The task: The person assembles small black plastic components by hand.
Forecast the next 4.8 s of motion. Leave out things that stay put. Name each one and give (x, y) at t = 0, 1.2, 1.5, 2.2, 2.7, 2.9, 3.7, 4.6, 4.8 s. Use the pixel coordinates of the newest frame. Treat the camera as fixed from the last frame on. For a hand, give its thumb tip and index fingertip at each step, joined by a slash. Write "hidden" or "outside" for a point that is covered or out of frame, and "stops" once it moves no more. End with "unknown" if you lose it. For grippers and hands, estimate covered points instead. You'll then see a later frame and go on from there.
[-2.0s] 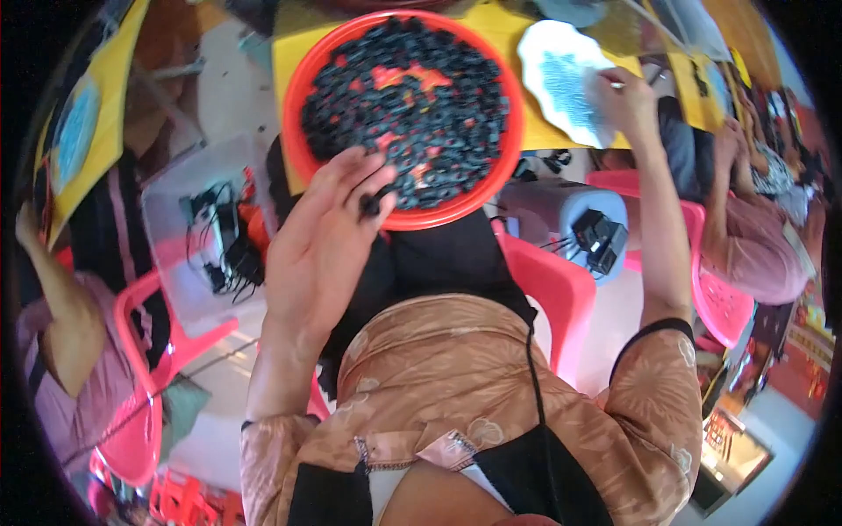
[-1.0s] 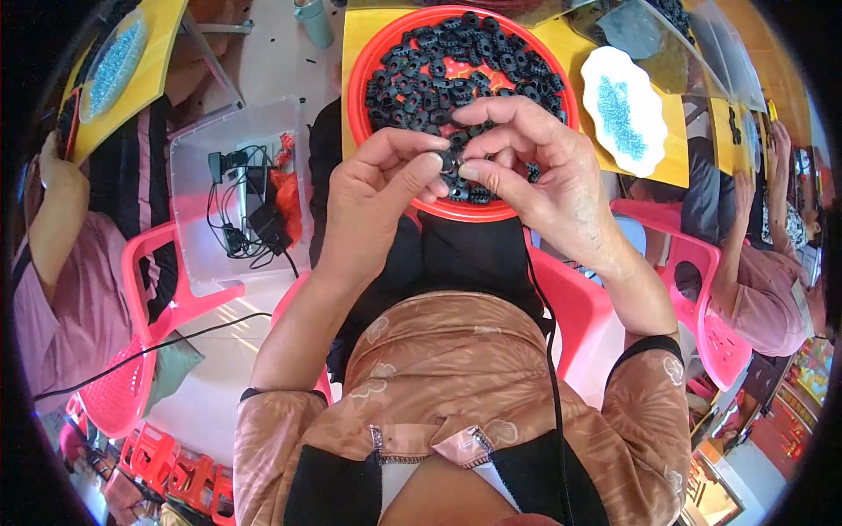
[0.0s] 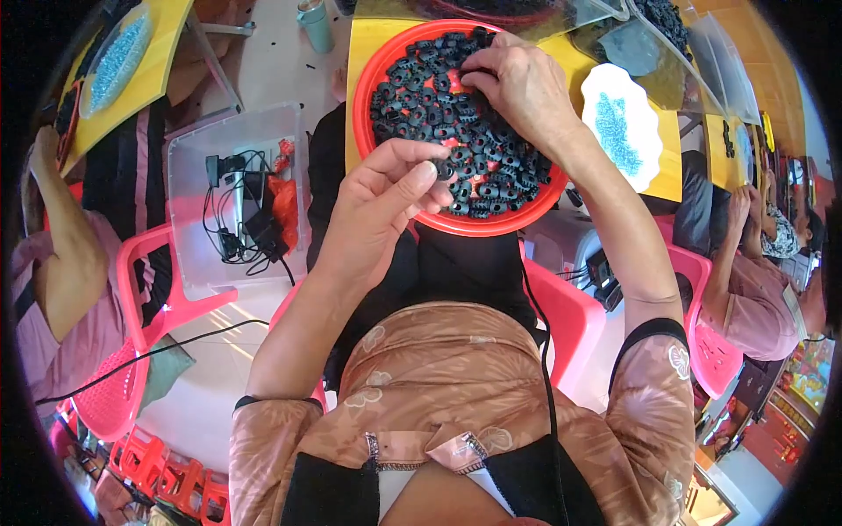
black plastic cord-lock housing: (442, 168) (438, 167) (443, 175) (445, 182) (454, 192) (520, 154) hidden hidden hidden
small black plastic component: hidden hidden hidden hidden hidden hidden hidden (458, 65) (452, 166)
left hand: (426, 169)/(440, 152) (436, 178)/(439, 155) (440, 183)/(445, 163) (444, 191)/(442, 174) (453, 200)/(451, 177) (457, 199)/(453, 167) (421, 160)/(417, 142) (417, 161)/(413, 138) (438, 174)/(428, 146)
right hand: (475, 79)/(474, 71) (474, 171)/(459, 157) (479, 175)/(467, 133) (467, 176)/(457, 156) (472, 191)/(479, 201) (546, 157)/(539, 160) (470, 46)/(460, 30) (481, 70)/(473, 64) (470, 171)/(458, 157)

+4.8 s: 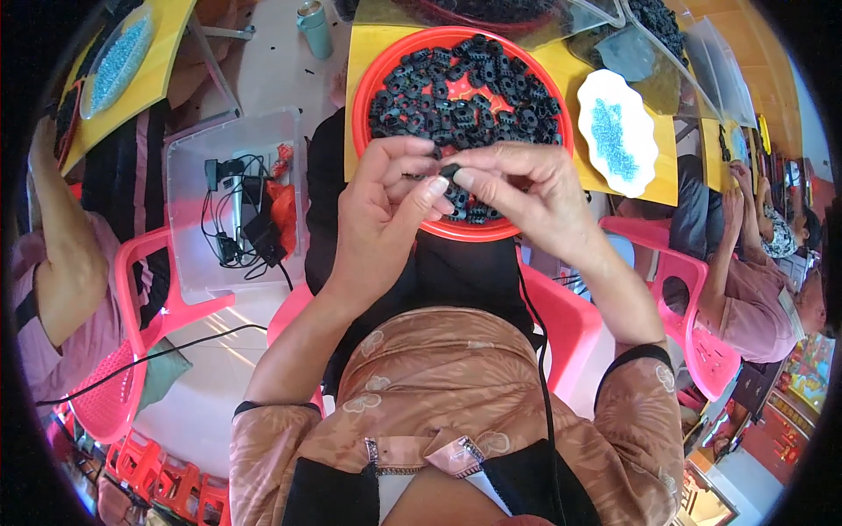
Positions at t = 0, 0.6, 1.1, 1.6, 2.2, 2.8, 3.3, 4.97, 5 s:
small black plastic component: (450, 172) (477, 197) (607, 211) hidden hidden hidden hidden hidden hidden
black plastic cord-lock housing: hidden hidden hidden hidden hidden (504, 102) hidden (515, 192) (510, 187)
left hand: (436, 180)/(426, 152) (458, 209)/(458, 201) (427, 61)/(430, 54) (425, 57)/(435, 54) (440, 48)/(455, 40) (506, 103)/(515, 86) (637, 134)/(636, 121) (507, 194)/(518, 177) (502, 192)/(515, 174)
right hand: (468, 177)/(456, 163) (491, 194)/(475, 185) (616, 198)/(603, 200) (640, 119)/(641, 107) (632, 120)/(634, 114) (640, 120)/(632, 123) (648, 135)/(635, 137) (543, 185)/(529, 172) (545, 175)/(521, 162)

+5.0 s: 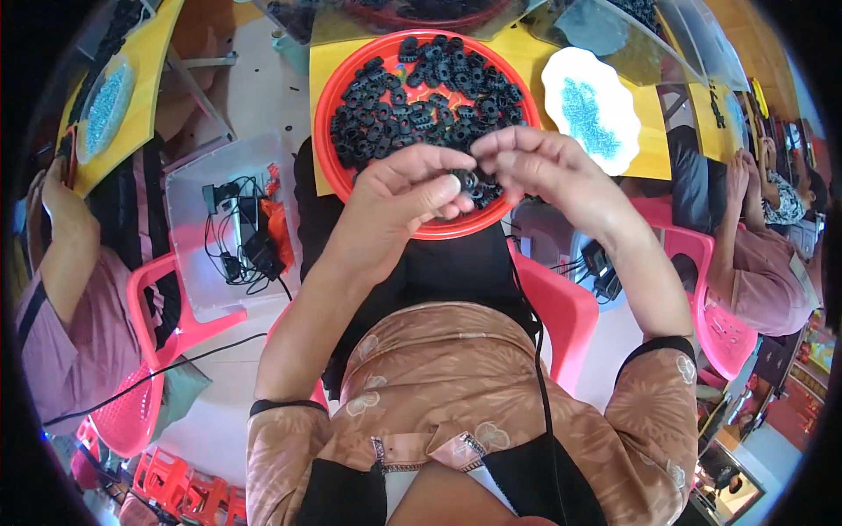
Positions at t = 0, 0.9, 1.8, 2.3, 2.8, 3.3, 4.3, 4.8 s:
black plastic cord-lock housing: (463, 180) (450, 168) (454, 180) (459, 184) (459, 190) (464, 191) hidden hidden
small black plastic plunger: hidden (471, 154) (471, 178) (474, 181) (473, 187) (479, 190) hidden hidden
left hand: (454, 186)/(468, 167) (441, 173)/(447, 155) (451, 188)/(447, 178) (457, 194)/(453, 182) (454, 201)/(451, 186) (456, 200)/(454, 184) (498, 240)/(487, 193) (510, 309)/(512, 292)
right hand: (501, 163)/(478, 154) (487, 151)/(467, 136) (483, 182)/(477, 154) (488, 185)/(483, 162) (483, 193)/(480, 177) (488, 186)/(478, 178) (633, 63)/(622, 63) (509, 144)/(513, 127)

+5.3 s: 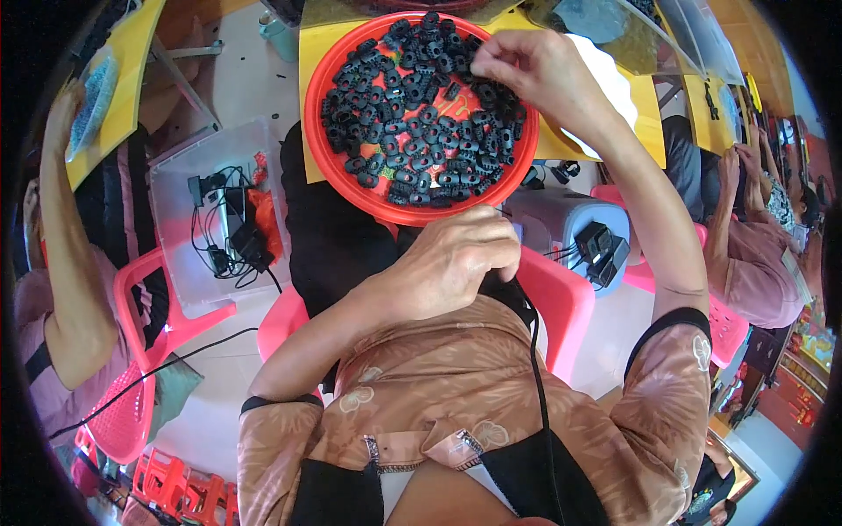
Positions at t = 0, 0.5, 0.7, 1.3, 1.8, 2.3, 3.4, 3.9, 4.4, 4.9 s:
black plastic cord-lock housing: hidden hidden hidden (455, 93) (464, 174) (454, 168) (470, 172) (481, 184) (488, 197) (468, 170)
left hand: (488, 265)/(499, 269) (464, 262)/(465, 265) (477, 236)/(491, 245) (467, 187)/(463, 166) (450, 183)/(455, 162) (446, 175)/(445, 160) (461, 179)/(465, 163) (473, 189)/(474, 174) (479, 197)/(483, 185) (459, 171)/(465, 156)
right hand: (480, 67)/(483, 61) (479, 98)/(479, 81) (462, 103)/(462, 85) (454, 103)/(461, 86) (490, 167)/(476, 148) (595, 77)/(593, 69) (550, 147)/(534, 136) (506, 187)/(499, 164) (500, 99)/(500, 88) (480, 92)/(479, 78)

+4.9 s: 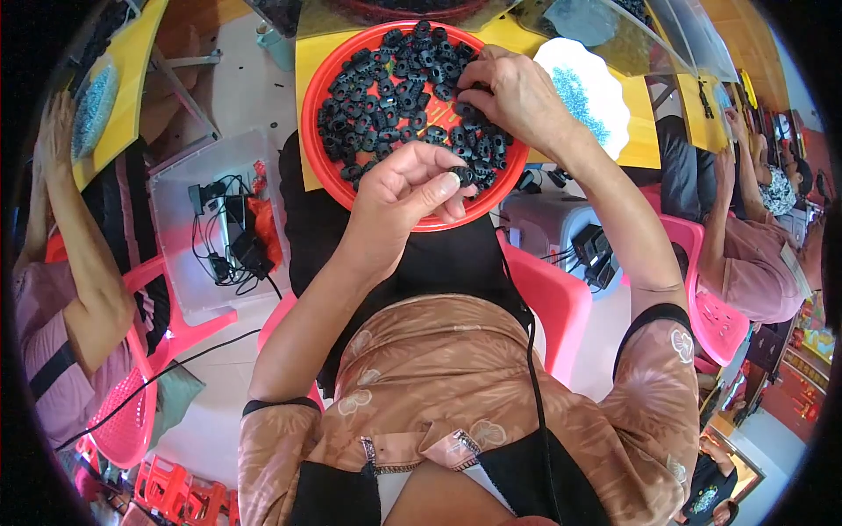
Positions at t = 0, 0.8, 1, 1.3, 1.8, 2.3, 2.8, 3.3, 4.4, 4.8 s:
black plastic cord-lock housing: (460, 176) (457, 171) (454, 167) (452, 167) (448, 169) (453, 178) (456, 179) (453, 177) (484, 221) (547, 140)
small black plastic plunger: hidden (482, 155) (484, 148) (472, 162) (466, 167) (470, 179) (472, 180) (468, 179) hidden hidden
left hand: (451, 178)/(457, 163) (451, 177)/(452, 161) (448, 175)/(449, 159) (449, 176)/(446, 159) (445, 180)/(439, 162) (451, 189)/(443, 178) (453, 190)/(448, 174) (451, 187)/(448, 172) (475, 225)/(480, 213) (500, 237)/(487, 197)
right hand: (472, 99)/(471, 85) (491, 161)/(478, 147) (496, 155)/(483, 138) (487, 167)/(477, 152) (482, 171)/(470, 155) (485, 179)/(471, 167) (488, 182)/(476, 173) (484, 184)/(473, 172) (495, 224)/(489, 220) (573, 138)/(555, 141)

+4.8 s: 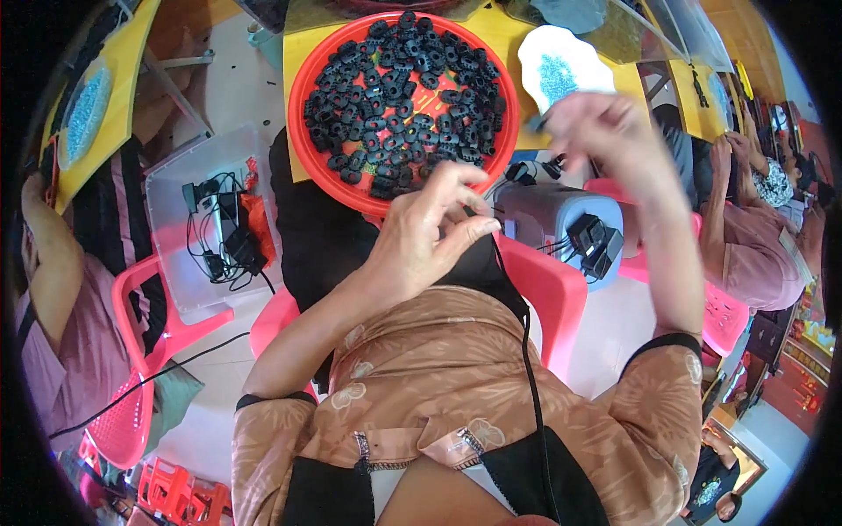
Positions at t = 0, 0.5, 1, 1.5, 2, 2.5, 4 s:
left hand: (491, 224)/(477, 183) (497, 248)/(492, 237) (488, 243)/(484, 233) (489, 243)/(486, 233) unknown
right hand: (563, 122)/(546, 126) (615, 7)/(611, 9) (489, 11)/(478, 13) (509, 91)/(501, 83) (518, 144)/(519, 127) (506, 52)/(516, 56) (399, 191)/(381, 161)

